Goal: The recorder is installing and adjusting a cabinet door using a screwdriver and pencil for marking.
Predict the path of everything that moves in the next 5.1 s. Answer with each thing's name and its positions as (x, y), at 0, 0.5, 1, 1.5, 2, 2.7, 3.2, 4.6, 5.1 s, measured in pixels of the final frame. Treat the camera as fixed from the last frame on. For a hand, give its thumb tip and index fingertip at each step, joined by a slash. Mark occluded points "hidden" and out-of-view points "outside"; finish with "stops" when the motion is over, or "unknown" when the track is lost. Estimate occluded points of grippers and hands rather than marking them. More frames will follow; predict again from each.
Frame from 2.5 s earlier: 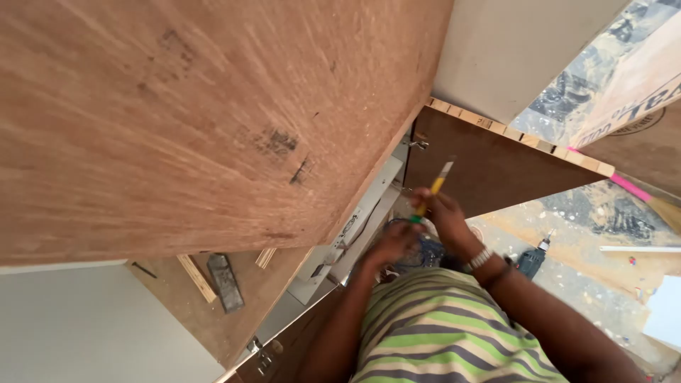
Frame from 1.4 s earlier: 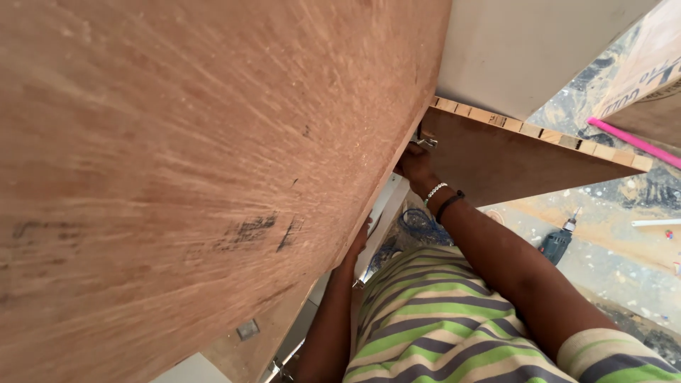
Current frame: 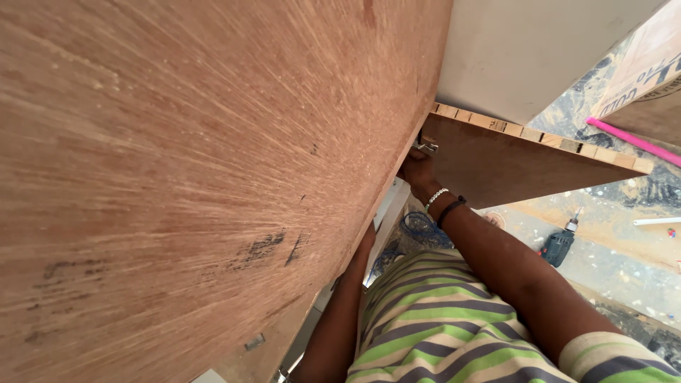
yellow screwdriver with green handle: hidden hidden hidden hidden hidden (404, 303) (421, 302) (448, 265) (506, 206)
small brown plywood cabinet door: (505, 163) (505, 163) (505, 163) (505, 163) (490, 173) (398, 180) (400, 173) (382, 185) (386, 183)
left hand: (376, 211)/(363, 202) (376, 209)/(365, 203) (365, 211)/(370, 213) (370, 214)/(353, 202) (349, 223)/(338, 216) (416, 318)/(414, 320) (433, 319)/(431, 321) (461, 294)/(455, 293) (375, 245)/(352, 250)
right hand: (396, 155)/(392, 153) (374, 197)/(373, 200) (371, 197)/(371, 203) (377, 200)/(381, 183) (565, 199)/(581, 167) (375, 276)/(358, 213) (378, 259)/(362, 205) (436, 264)/(437, 263) (492, 211)/(474, 210)

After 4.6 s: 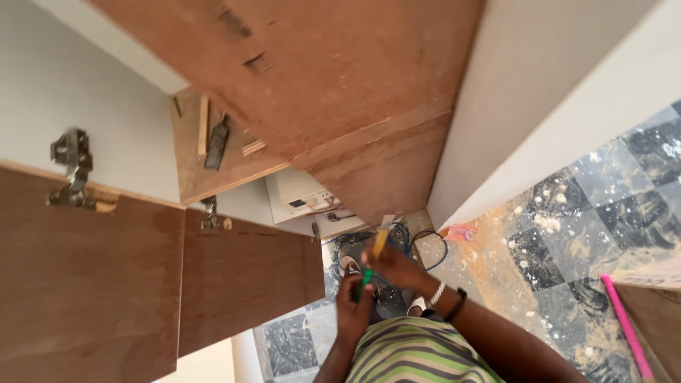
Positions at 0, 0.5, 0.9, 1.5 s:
yellow screwdriver with green handle: (372, 262) (444, 251) (470, 240) (480, 238)
small brown plywood cabinet door: (381, 173) (385, 174) (421, 202) (438, 197)
left hand: (363, 282)/(359, 280) (340, 194)/(323, 187) (398, 286)/(397, 267) (319, 245)/(321, 239)
right hand: (366, 256)/(368, 258) (432, 245)/(423, 240) (450, 232)/(442, 218) (445, 245)/(463, 229)

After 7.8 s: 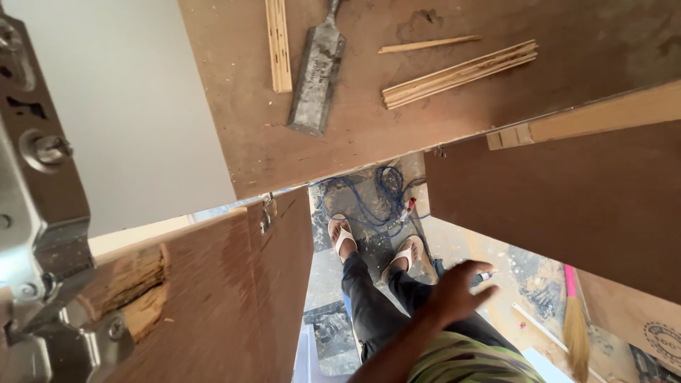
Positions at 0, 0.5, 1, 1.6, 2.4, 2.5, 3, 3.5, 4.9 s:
yellow screwdriver with green handle: hidden hidden hidden (577, 286) (580, 295) (591, 297) (522, 299) (512, 295) (501, 290)
small brown plywood cabinet door: (553, 202) (553, 202) (540, 204) (521, 207) (487, 178) stops
left hand: (498, 289)/(490, 267) (417, 212)/(415, 206) (388, 162)/(383, 156) (399, 125)/(389, 127) (396, 115)/(386, 117) (397, 113)/(386, 116) (394, 106)/(382, 107) (394, 106)/(386, 103) (408, 111)/(398, 109)

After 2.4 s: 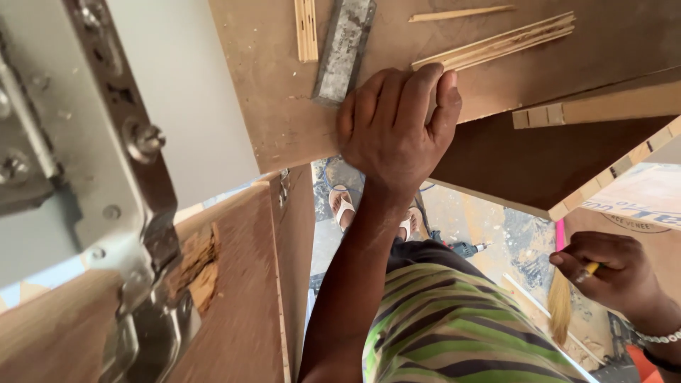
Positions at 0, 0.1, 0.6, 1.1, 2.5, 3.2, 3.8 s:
yellow screwdriver with green handle: (591, 269) (603, 272) (535, 271) (523, 265) (512, 260) (540, 239) (561, 217)
left hand: (448, 67)/(433, 69) (450, 65)/(433, 68) (448, 55)/(430, 56) (447, 55)/(435, 51) (463, 63)/(448, 60) stops
right hand: (549, 258)/(569, 265) (554, 257)/(571, 264) (498, 263)/(528, 267) (492, 261)/(521, 266) (483, 255)/(511, 260) (509, 240)/(532, 248) (532, 213)/(544, 221)

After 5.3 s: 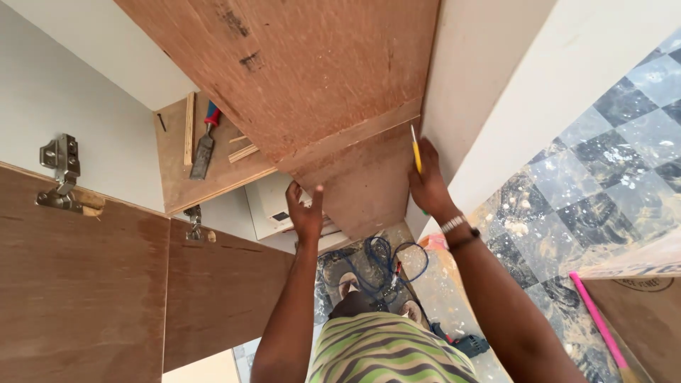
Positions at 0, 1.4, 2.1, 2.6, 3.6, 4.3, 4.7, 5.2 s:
yellow screwdriver with green handle: (418, 165) (481, 271) (517, 362) (497, 337) (492, 324) (495, 289) (504, 309) (510, 314)
small brown plywood cabinet door: (362, 183) (370, 176) (384, 173) (376, 172) (360, 171) stops
left hand: (319, 189)/(297, 181) (314, 173)/(305, 170) (305, 162)/(300, 162) (304, 163)/(291, 168) (260, 131)/(243, 122) (249, 137)/(235, 103) (301, 159)/(274, 154) (311, 155)/(278, 145)
right hand: (413, 170)/(419, 144) (471, 266)/(466, 249) (509, 357)/(506, 345) (489, 344)/(483, 334) (484, 331)/(478, 325) (484, 291)/(479, 283) (488, 310)/(484, 306) (496, 312)/(488, 305)

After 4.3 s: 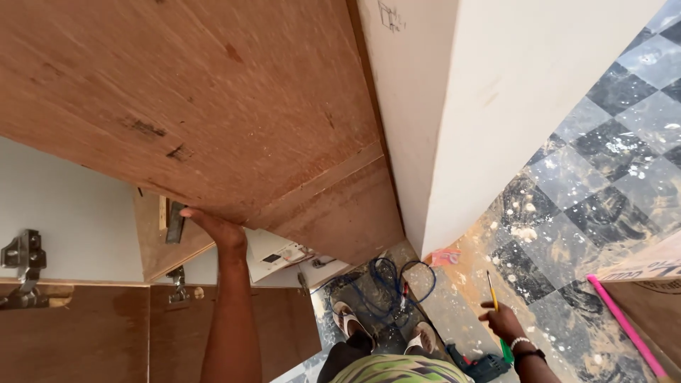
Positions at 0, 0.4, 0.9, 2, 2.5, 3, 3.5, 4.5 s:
yellow screwdriver with green handle: (497, 312) (510, 331) (517, 336) (500, 343) (476, 343) (344, 309) (287, 249) (360, 238)
small plywood cabinet door with black printed lettering: (250, 332) (250, 332) (250, 332) (250, 332) (221, 344) (244, 291) (249, 267) (249, 258)
left hand: (197, 216)/(188, 177) (265, 218)/(238, 216) (276, 211)/(241, 206) (248, 254)/(244, 261) outside (296, 351)/(269, 333) (297, 361)/(291, 349) (286, 358)/(284, 348)
right hand: (485, 316)/(481, 306) (494, 335)/(490, 329) (503, 335)/(494, 327) (492, 359)/(487, 352) (471, 354)/(466, 352) (328, 317)/(330, 302) (261, 259)/(271, 251) (339, 238)/(346, 242)

